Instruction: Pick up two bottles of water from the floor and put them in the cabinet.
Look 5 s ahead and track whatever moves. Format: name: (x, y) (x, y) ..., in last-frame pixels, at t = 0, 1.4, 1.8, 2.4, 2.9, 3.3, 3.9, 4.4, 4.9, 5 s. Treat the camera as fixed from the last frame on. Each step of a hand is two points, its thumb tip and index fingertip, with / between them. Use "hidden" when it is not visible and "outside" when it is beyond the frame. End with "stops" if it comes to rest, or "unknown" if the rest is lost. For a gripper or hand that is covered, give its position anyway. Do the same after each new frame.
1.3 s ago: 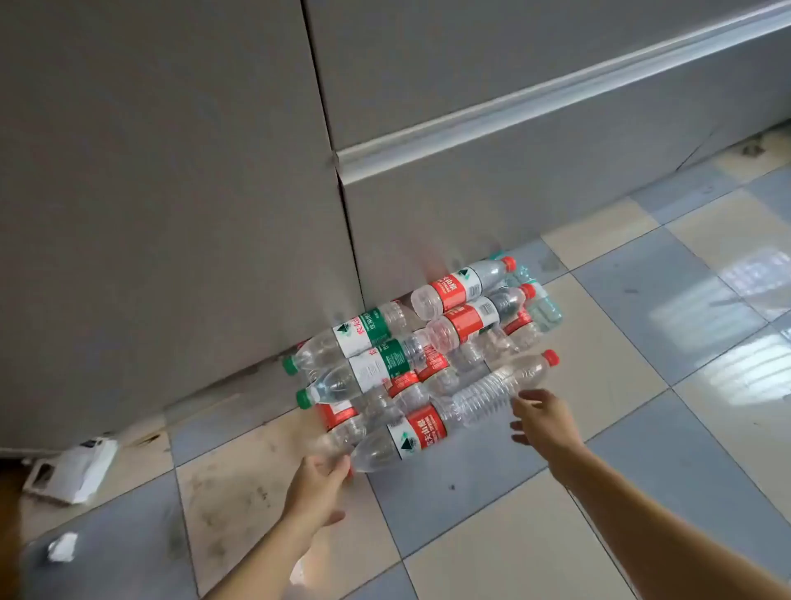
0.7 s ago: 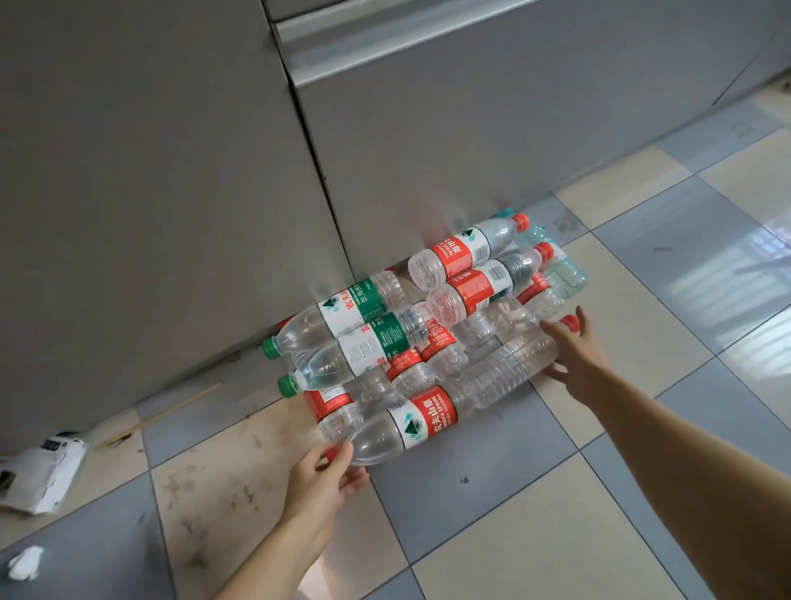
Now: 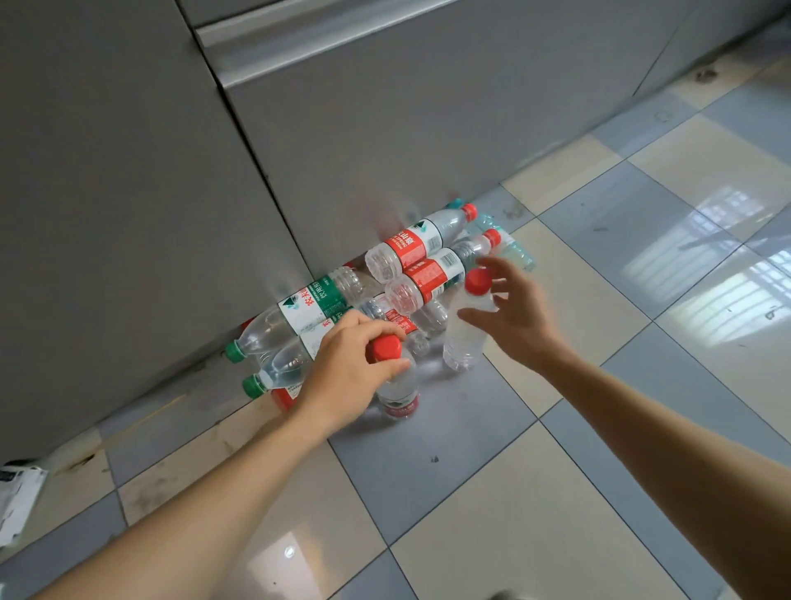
red-label water bottle: (394, 381) (360, 345) hidden hidden hidden hidden hidden hidden hidden hidden
unlabeled red-cap bottle: (467, 322) (493, 285) hidden hidden hidden hidden hidden hidden hidden hidden
left hand: (410, 360)/(406, 338) (408, 364)/(364, 338) unknown
right hand: (460, 317)/(471, 266) (469, 336)/(477, 288) unknown

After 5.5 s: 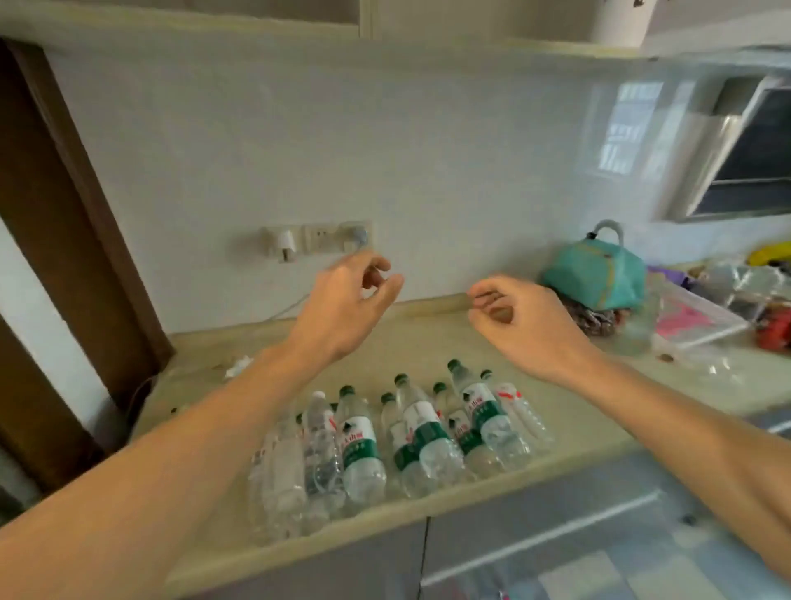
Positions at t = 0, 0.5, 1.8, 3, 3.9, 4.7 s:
left hand: (398, 274)/(391, 268) (453, 582)/(451, 570) outside outside outside outside
right hand: (472, 312)/(465, 297) outside/(515, 580) outside outside outside outside

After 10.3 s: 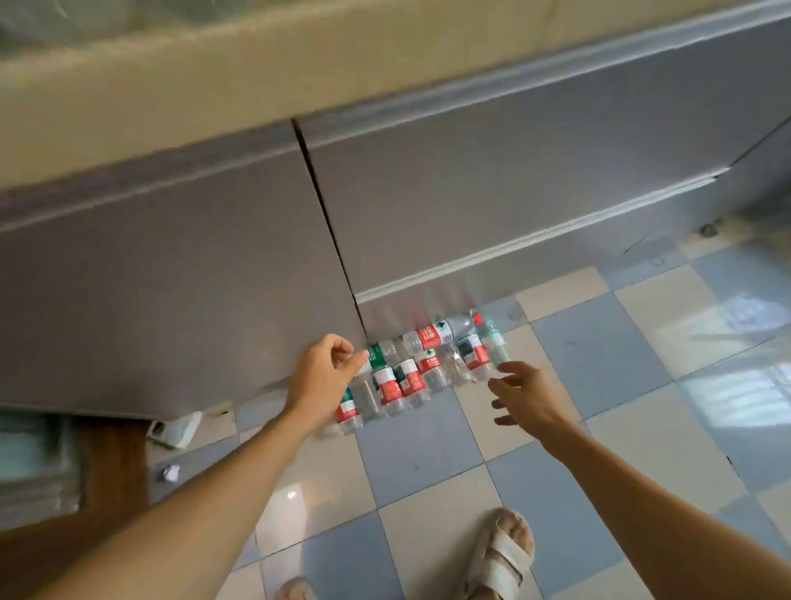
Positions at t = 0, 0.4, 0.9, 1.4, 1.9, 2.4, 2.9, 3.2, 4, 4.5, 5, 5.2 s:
green-label water bottle: (374, 356) (374, 356) (374, 356) (357, 362) (373, 380) (440, 408) (454, 405) (452, 403) (439, 392) (400, 352) hidden hidden
red-label water bottle: (439, 334) (439, 334) (439, 334) (438, 337) (443, 351) (473, 402) (483, 405) (481, 400) (476, 380) (466, 341) hidden hidden
left hand: (366, 352)/(353, 355) (362, 365)/(348, 364) (344, 362)/(320, 367) (329, 365)/(317, 366) (342, 382)/(344, 376) (440, 397)/(447, 391) (459, 404)/(468, 387) (461, 413)/(458, 386) (452, 407)/(437, 383) (428, 368)/(389, 336) unknown
right hand: (491, 380)/(495, 365) (469, 349)/(466, 345) (463, 319)/(479, 305) (473, 320)/(479, 316) (466, 329)/(469, 319) (474, 388)/(471, 373) (483, 402)/(479, 376) (483, 419)/(486, 384) (469, 398)/(471, 372) (460, 372)/(458, 334) unknown

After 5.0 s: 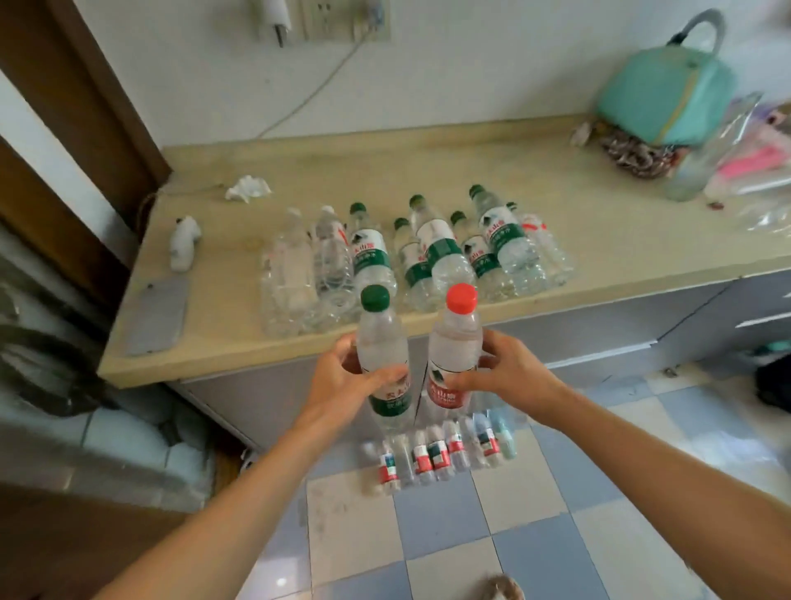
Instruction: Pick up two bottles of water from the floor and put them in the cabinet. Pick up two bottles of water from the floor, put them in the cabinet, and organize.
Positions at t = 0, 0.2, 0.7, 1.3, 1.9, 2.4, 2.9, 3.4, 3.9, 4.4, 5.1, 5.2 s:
green-label water bottle: (384, 359) (324, 264) outside hidden outside outside outside outside outside hidden hidden hidden
red-label water bottle: (454, 354) (414, 273) outside hidden outside outside outside outside outside hidden hidden hidden
left hand: (406, 370)/(381, 339) (344, 271)/(330, 243) outside unknown
right hand: (447, 383)/(447, 340) (401, 313)/(411, 269) outside unknown

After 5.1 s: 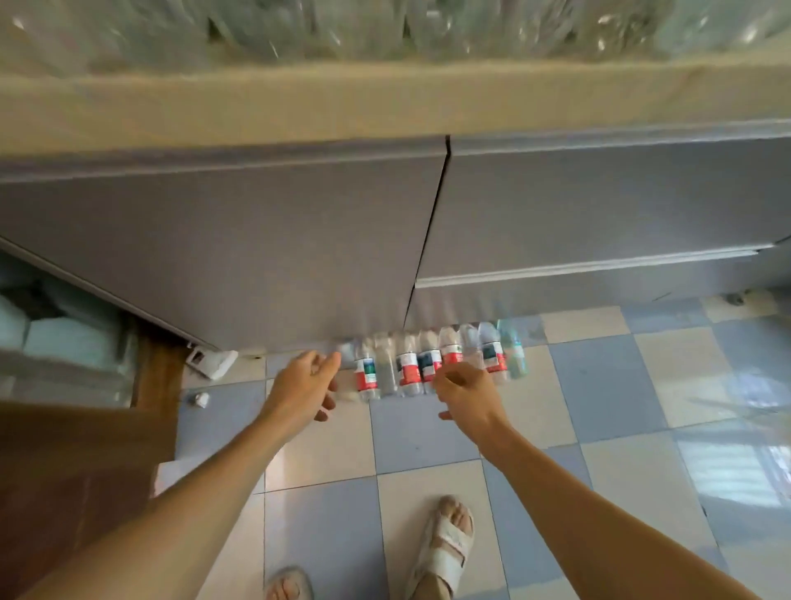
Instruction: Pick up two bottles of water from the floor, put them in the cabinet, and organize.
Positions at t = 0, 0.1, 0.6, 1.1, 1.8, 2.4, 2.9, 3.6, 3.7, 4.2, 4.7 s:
red-cap bottle with landscape label: (366, 370) (366, 370) (366, 370) (359, 380) (344, 402) (341, 378) (335, 378) (337, 367) (334, 368) (330, 358) hidden
clear white-cap bottle: (387, 364) (387, 364) (387, 364) (374, 374) (364, 386) (362, 375) (362, 373) (367, 367) (369, 369) (390, 359) hidden
left hand: (334, 352)/(333, 373) (343, 369)/(341, 381) (363, 376)/(350, 363) (367, 385)/(353, 374) (352, 377)/(339, 362) (351, 366)/(343, 345) (347, 373)/(331, 352) (351, 376)/(341, 358) (348, 377)/(338, 361) (353, 378)/(337, 356) (374, 106)/(290, 8)
right hand: (440, 383)/(433, 389) (428, 389)/(421, 389) (391, 372)/(389, 358) (385, 381)/(380, 358) (355, 373)/(368, 351) (359, 362)/(366, 345) (365, 364)/(372, 348) (367, 375)/(375, 348) (367, 377)/(375, 350) (379, 382)/(395, 338) (624, 53)/outside

